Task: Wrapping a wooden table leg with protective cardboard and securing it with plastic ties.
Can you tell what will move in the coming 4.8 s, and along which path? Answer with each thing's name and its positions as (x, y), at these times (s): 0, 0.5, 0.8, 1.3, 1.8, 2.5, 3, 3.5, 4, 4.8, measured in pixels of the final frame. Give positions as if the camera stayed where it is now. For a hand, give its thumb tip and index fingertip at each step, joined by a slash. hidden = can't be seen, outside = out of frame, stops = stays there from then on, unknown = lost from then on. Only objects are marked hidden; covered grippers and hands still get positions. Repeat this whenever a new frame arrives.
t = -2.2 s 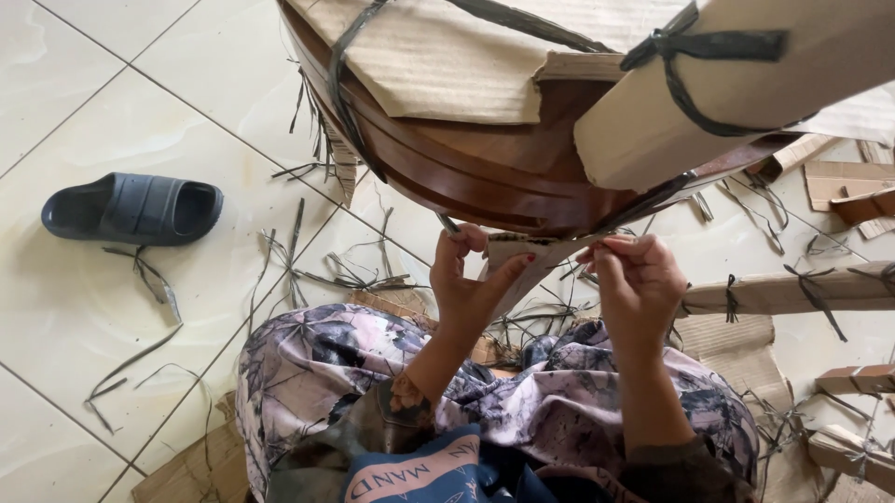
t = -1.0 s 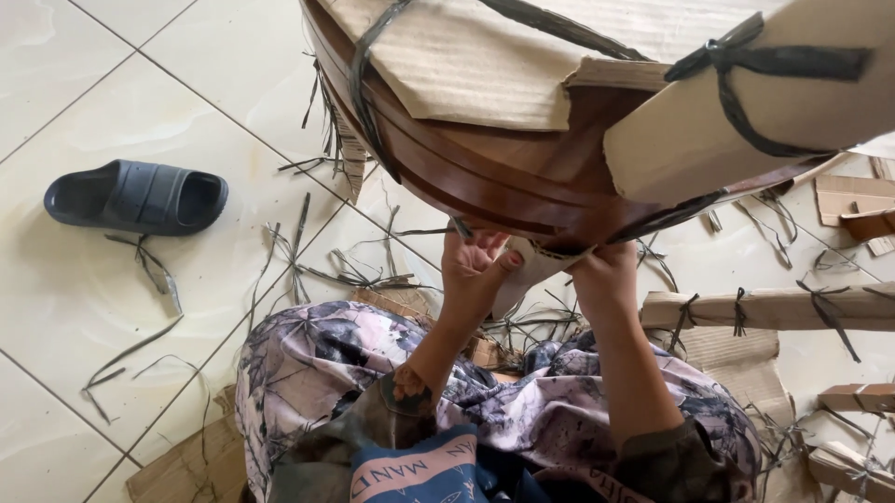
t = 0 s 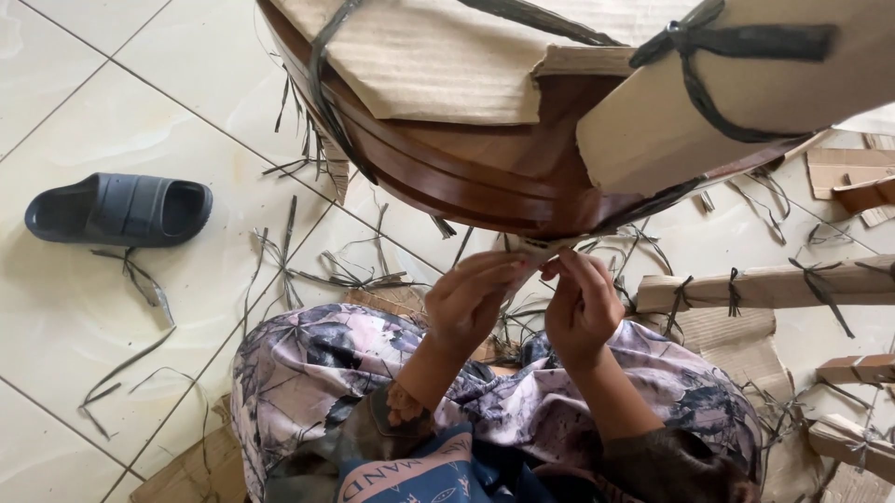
cardboard leg wrap: (529, 263) (507, 261) (502, 266) (504, 263) (502, 263) (532, 248) stops
black plastic tie: hidden (525, 256) (521, 256) (539, 259) (546, 257) (570, 265) (566, 274) (564, 262) (562, 260) (549, 271)
left hand: (515, 272)/(519, 272) (549, 301)/(569, 301) (572, 307)/(599, 308) (507, 274)/(493, 266) (495, 258)/(471, 240) (551, 259)/(564, 258) (557, 263)/(571, 261) (561, 268)/(567, 268) (556, 264)/(563, 270) (541, 280)/(548, 282)
right hand: (574, 261)/(561, 246) (535, 305)/(540, 267) (544, 281)/(534, 271) (553, 262)/(544, 274) (559, 255)/(551, 264) (587, 267)/(578, 268) (577, 280)/(565, 285) (579, 254)/(575, 253) (579, 245)/(571, 255) (559, 286)/(566, 270)

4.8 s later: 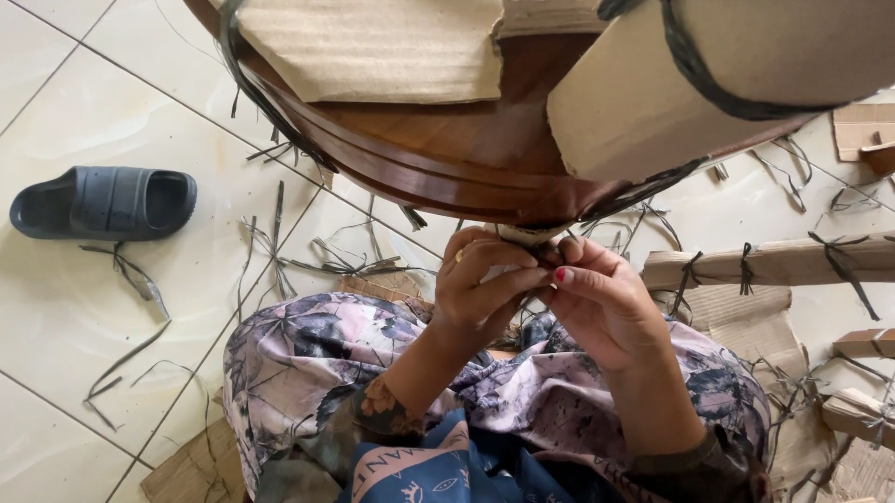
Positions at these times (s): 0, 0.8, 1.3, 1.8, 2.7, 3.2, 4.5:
cardboard leg wrap: (526, 236) (526, 240) (534, 240) (522, 253) (525, 250) (510, 258) (522, 244)
black plastic tie: (548, 260) (554, 261) (550, 258) (531, 260) (535, 239) (538, 249) (519, 243)
left hand: (539, 270)/(546, 273) (540, 265)/(542, 272) (537, 268)/(545, 272) (493, 230)/(495, 226) (522, 232)/(515, 225) (523, 249)/(522, 237) (515, 253)/(519, 242)
right hand: (560, 275)/(568, 258) (574, 267)/(601, 243) (576, 246)/(581, 229) (550, 286)/(529, 302) (549, 236)/(581, 242) (546, 255)/(553, 266) (525, 242)/(521, 257)

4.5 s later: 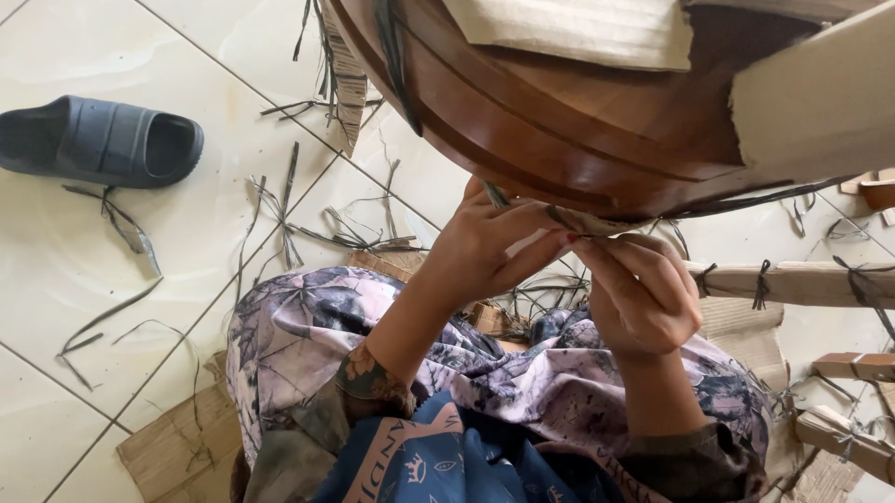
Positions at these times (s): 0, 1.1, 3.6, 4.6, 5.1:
black plastic tie: (571, 233) (567, 232) (604, 241) stops
left hand: (565, 244)/(570, 232) (566, 248)/(524, 181) outside (543, 360)/(542, 337) (548, 356)/(559, 326)
right hand: (582, 233)/(575, 248) (581, 232)/(576, 241) (540, 289)/(541, 287) (646, 281)/(652, 254) (594, 372)/(597, 358)

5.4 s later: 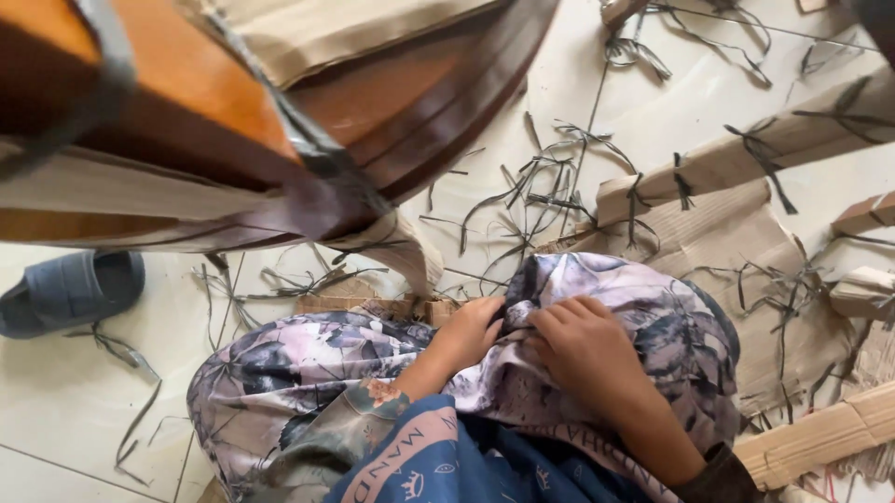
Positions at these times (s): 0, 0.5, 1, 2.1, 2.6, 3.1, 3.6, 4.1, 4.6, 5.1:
bundle of black plastic ties: hidden outside outside outside outside (739, 497) outside outside (773, 390) (565, 219)
left hand: (498, 325)/(509, 301) (502, 320)/(502, 279) (644, 405)/(671, 356) (613, 433)/(593, 432) (601, 410)/(584, 412) (615, 403)/(599, 406) (617, 405)/(595, 411) outside (628, 358)/(648, 352) (507, 285)/(523, 298)
right hand: (529, 339)/(534, 323) (596, 392)/(594, 381) (661, 421)/(667, 407) (642, 496)/(647, 479) outside (692, 475)/(694, 492) outside outside (742, 382)/(753, 373) (580, 212)/(591, 213)

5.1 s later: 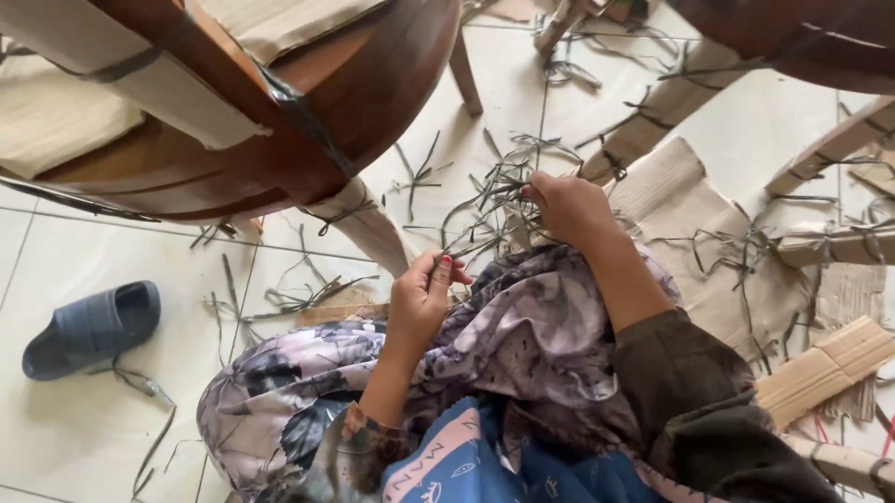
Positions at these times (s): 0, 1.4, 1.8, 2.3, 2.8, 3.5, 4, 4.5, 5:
bundle of black plastic ties: (515, 198) (478, 205) stops
black plastic tie: (473, 249) (507, 162) (432, 199) (361, 229) (387, 250) (378, 258) (391, 264) (390, 264) (404, 259)
left hand: (447, 257)/(468, 269) (382, 280)/(379, 260) (369, 227)/(334, 193) (338, 249)/(345, 242) (379, 253)/(379, 247) (366, 272)/(372, 269) (361, 275)/(382, 280) stops
right hand: (530, 190)/(542, 190) (528, 161)/(517, 160) (423, 167)/(439, 168) (423, 200)/(417, 206) (412, 265)/(406, 265) (393, 252)/(388, 254) (414, 251)/(409, 249) (414, 257)/(413, 222) (435, 232)/(422, 239)

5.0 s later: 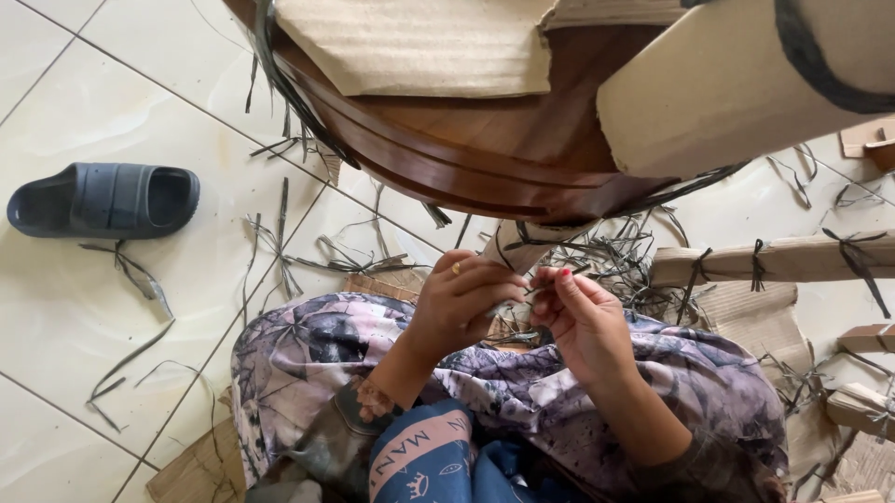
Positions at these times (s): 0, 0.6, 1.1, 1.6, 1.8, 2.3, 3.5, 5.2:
black plastic tie: (537, 288) (503, 271) (516, 274) (526, 270) (520, 278) (513, 284) (505, 256) (494, 280)
left hand: (504, 289)/(522, 301) (442, 227)/(453, 253) (502, 281)/(503, 297) (498, 271)/(506, 282) (508, 272)/(514, 271) (508, 270)/(524, 272) (504, 265)/(481, 216) unknown
right hand: (566, 272)/(543, 270) (531, 291)/(527, 290) (538, 273)/(526, 271) (536, 284)/(528, 280) (529, 286)/(519, 285) (519, 299)/(513, 292) (529, 262)/(516, 266) (551, 253)/(559, 259)

